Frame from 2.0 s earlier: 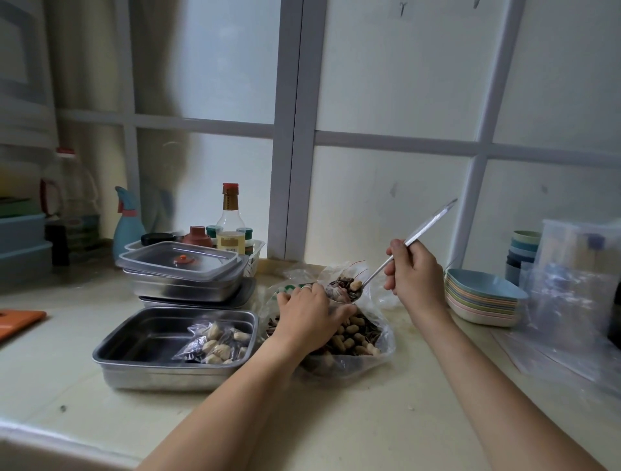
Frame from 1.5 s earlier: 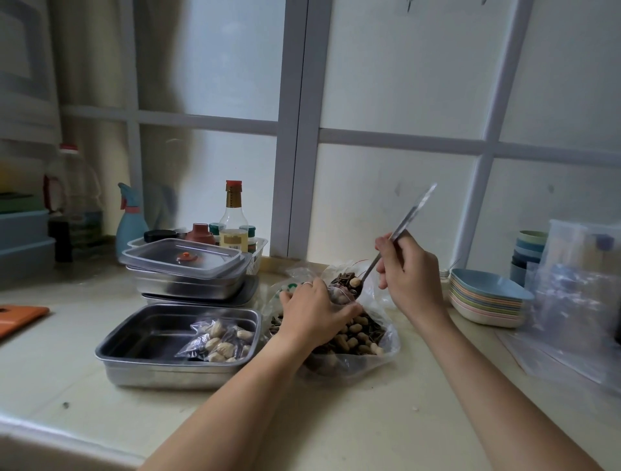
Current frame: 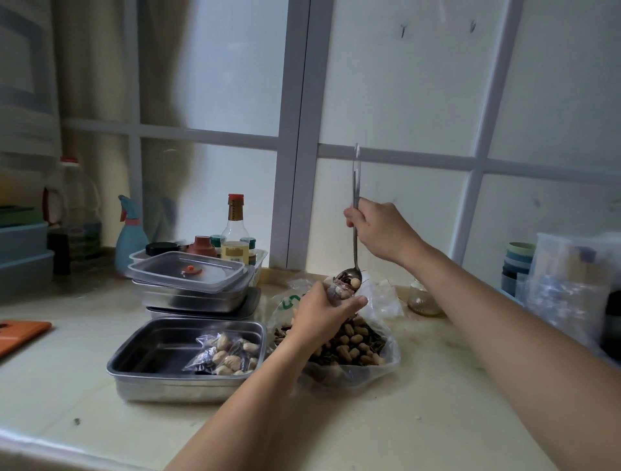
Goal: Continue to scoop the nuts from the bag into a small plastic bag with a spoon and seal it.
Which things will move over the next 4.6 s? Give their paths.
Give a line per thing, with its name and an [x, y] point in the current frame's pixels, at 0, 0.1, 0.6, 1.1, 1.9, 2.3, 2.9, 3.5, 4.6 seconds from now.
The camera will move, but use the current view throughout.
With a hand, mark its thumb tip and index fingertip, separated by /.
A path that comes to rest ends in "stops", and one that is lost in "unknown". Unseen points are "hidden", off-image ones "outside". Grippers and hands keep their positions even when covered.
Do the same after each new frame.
long-handled metal spoon: [355, 229] [353, 223] [332, 222] [347, 223] [370, 318] [385, 313] [385, 307] [391, 301] [376, 243]
small clear zip bag: [336, 293] [335, 291] [331, 295] [328, 294] [315, 289] [318, 294] [321, 297] [320, 293] [337, 298]
left hand: [366, 298]/[340, 298] [365, 296]/[337, 299] [362, 290]/[339, 292] [346, 285]/[331, 290] [331, 275]/[313, 285] [336, 282]/[315, 291] [333, 301]/[322, 297] [335, 291]/[314, 287] [356, 300]/[338, 297]
right hand: [352, 207]/[353, 224] [348, 205]/[350, 218] [320, 212]/[327, 212] [339, 202]/[345, 212] [370, 291]/[373, 307] [388, 287]/[386, 304] [392, 281]/[393, 299] [408, 278]/[398, 291] [380, 218]/[376, 236]

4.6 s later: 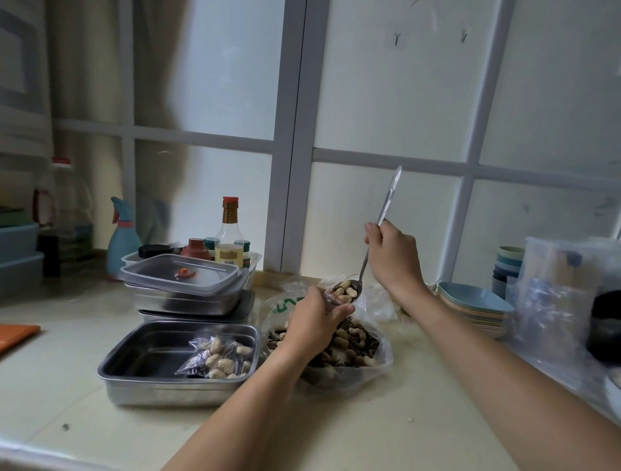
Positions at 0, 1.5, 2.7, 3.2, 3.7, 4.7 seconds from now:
long-handled metal spoon: [370, 247] [335, 235] [361, 330] [362, 337] stops
small clear zip bag: [331, 301] [328, 299] [329, 304] [337, 308] [335, 309] [337, 317]
left hand: [350, 304]/[332, 300] [347, 291]/[326, 294] [350, 305]/[325, 297] [354, 318]/[328, 290] [357, 321]/[333, 305] [332, 295]/[333, 300]
right hand: [374, 222]/[370, 240] [327, 222]/[336, 224] [357, 308]/[369, 301] [357, 305]/[343, 316] [343, 307]/[346, 314] [350, 300]/[348, 293]

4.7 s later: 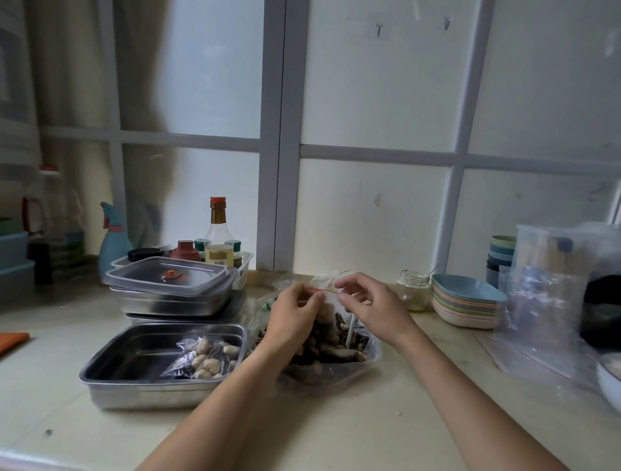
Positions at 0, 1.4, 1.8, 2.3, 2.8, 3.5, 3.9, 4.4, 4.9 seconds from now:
left hand: [320, 291]/[321, 296] [348, 317]/[322, 290] [346, 314]/[318, 290] [345, 314]/[316, 289] [343, 309]/[324, 296] [332, 298]/[327, 320] [330, 301]/[330, 319] [333, 301]/[335, 316] [330, 302]/[336, 313]
right hand: [338, 295]/[336, 288] [351, 303]/[347, 308] [343, 309]/[342, 306] [348, 291]/[342, 297] [339, 299]/[340, 306] [341, 296]/[341, 305] [339, 296]/[339, 306] [336, 298]/[334, 305] [333, 298]/[333, 306]

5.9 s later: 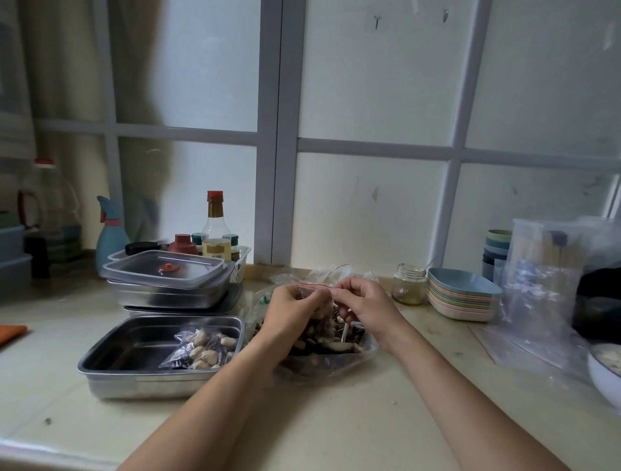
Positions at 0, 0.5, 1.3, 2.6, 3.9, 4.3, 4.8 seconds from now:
left hand: [328, 293]/[333, 304] [326, 293]/[329, 300] [327, 289]/[331, 296] [324, 294]/[323, 299] [312, 283]/[316, 298] [322, 284]/[310, 277] [329, 299]/[324, 283]
right hand: [330, 291]/[330, 297] [330, 294]/[332, 297] [328, 290]/[330, 295] [327, 291]/[330, 298] [327, 292]/[332, 301] [340, 292]/[340, 297] [343, 296]/[327, 288]

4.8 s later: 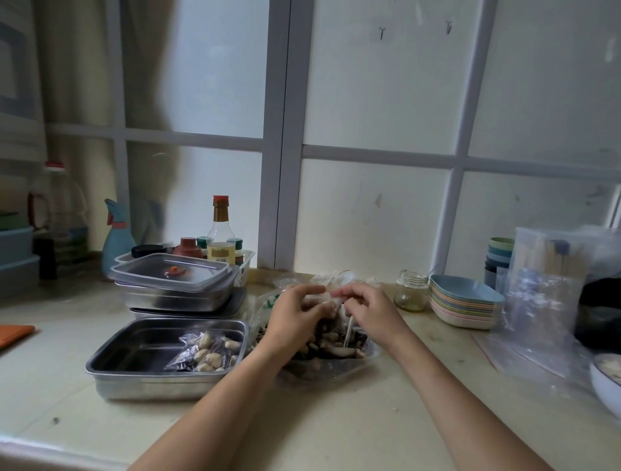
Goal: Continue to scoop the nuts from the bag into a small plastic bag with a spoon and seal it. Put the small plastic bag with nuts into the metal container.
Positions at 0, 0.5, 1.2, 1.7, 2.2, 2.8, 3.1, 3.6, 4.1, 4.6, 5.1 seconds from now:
long-handled metal spoon: [349, 330] [349, 330] [349, 330] [349, 330] [349, 330] [349, 330] [349, 330] [351, 327] [334, 314] stops
small clear zip bag: [326, 309] [326, 310] [204, 326] [175, 341] [158, 348] stops
small clear zip bag: hidden hidden hidden hidden hidden hidden [347, 285] [353, 283] [318, 273] [322, 286] [320, 291]
left hand: [332, 304]/[327, 288] [331, 309]/[324, 294] [203, 320]/[190, 331] [162, 326]/[163, 317] [197, 310]/[201, 307] [298, 311]/[312, 304] [301, 304]/[316, 300] [325, 301]/[331, 296] [327, 272]/[317, 275] [313, 296]/[316, 294] [335, 302]/[322, 266]
right hand: [346, 301]/[330, 293] [331, 324]/[328, 306] [335, 312]/[329, 309] [333, 317]/[326, 318] [338, 312]/[328, 313] [352, 280]/[346, 285] [356, 281]/[349, 298] [358, 286]/[351, 290] [334, 279]/[318, 276] [336, 264]/[328, 289] [328, 288]/[324, 295]

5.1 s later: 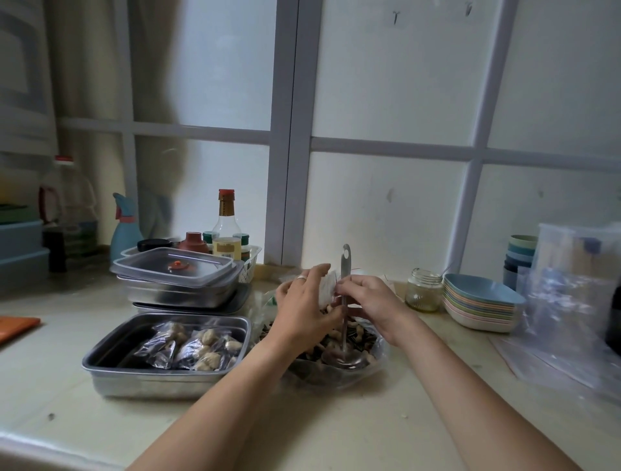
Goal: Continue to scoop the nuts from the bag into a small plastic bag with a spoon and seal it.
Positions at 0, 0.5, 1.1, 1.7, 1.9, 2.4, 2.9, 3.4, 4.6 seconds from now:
long-handled metal spoon: [344, 314] [345, 315] [342, 316] [360, 314] [368, 312] [364, 310] [368, 303] [372, 299] [363, 253]
small clear zip bag: [327, 288] [327, 294] [326, 293] [308, 298] [305, 299] [302, 291] [311, 294] [318, 309] [326, 306]
left hand: [342, 301]/[329, 263] [345, 302]/[328, 269] [345, 297]/[328, 294] [319, 300]/[299, 300] [313, 300]/[294, 303] [310, 289]/[305, 313] [327, 290]/[318, 299] [334, 314]/[312, 297] [350, 312]/[318, 302]
right hand: [335, 286]/[330, 293] [340, 298]/[334, 296] [328, 281]/[321, 295] [361, 289]/[358, 294] [369, 284]/[370, 294] [366, 280]/[367, 290] [372, 280]/[370, 290] [385, 273]/[382, 283] [360, 239]/[363, 244]

